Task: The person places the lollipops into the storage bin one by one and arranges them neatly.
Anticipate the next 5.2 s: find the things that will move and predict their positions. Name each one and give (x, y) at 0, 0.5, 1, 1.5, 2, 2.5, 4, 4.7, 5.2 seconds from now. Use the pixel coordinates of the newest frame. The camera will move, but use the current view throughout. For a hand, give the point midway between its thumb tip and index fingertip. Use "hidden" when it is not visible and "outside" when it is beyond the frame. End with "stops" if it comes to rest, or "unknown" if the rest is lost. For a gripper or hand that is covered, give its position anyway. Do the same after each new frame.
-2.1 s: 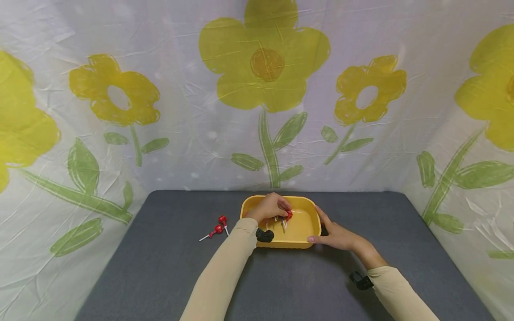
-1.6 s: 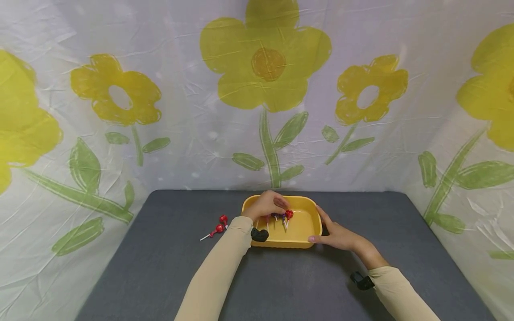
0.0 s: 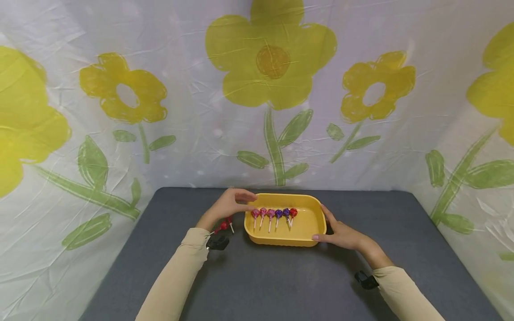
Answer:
red lollipop: (222, 228) (222, 228) (222, 227) (222, 227) (222, 229) (224, 228) (248, 191) (272, 188) (290, 190)
left hand: (251, 203) (227, 213) (221, 223) (221, 224) (222, 225) (223, 223) (246, 187) (269, 184) (286, 185)

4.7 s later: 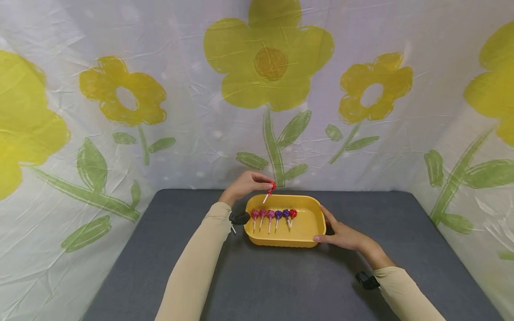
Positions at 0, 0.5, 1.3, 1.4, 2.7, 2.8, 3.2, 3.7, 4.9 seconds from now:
red lollipop: (271, 189) (289, 191) (298, 202) (299, 204) (300, 212) (300, 213) stops
left hand: (269, 185) (286, 186) (295, 197) (295, 199) (298, 207) stops

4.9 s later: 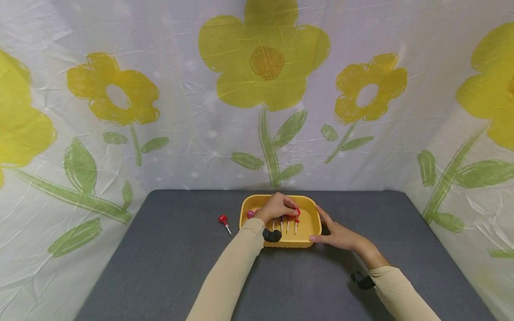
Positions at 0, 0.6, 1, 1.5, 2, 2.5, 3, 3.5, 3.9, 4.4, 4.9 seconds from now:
red lollipop: (297, 217) (297, 217) (299, 219) (307, 223) stops
left hand: (294, 210) (295, 211) (294, 212) (294, 212) (291, 212) (289, 211) (289, 211) (290, 209) (286, 200) (252, 191) (224, 205)

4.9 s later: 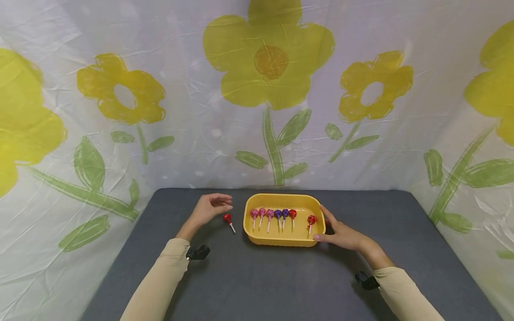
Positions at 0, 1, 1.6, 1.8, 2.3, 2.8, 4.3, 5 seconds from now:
red lollipop: (229, 220) (229, 219) (229, 220) (229, 219) (233, 206) (246, 189) (296, 199) (302, 207)
left hand: (228, 203) (224, 216) (224, 216) (224, 214) (228, 200) (243, 185) (292, 193) (298, 202)

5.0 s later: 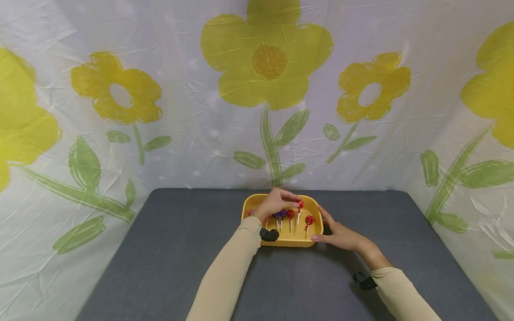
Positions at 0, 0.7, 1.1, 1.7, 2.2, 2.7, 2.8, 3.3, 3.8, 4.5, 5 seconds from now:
red lollipop: (300, 208) (301, 211) (300, 212) (299, 216) (299, 217) (298, 217) stops
left hand: (296, 202) (297, 206) (297, 207) (297, 210) (296, 210) (296, 211) (296, 211) (295, 211) (297, 209) (308, 215) (307, 217)

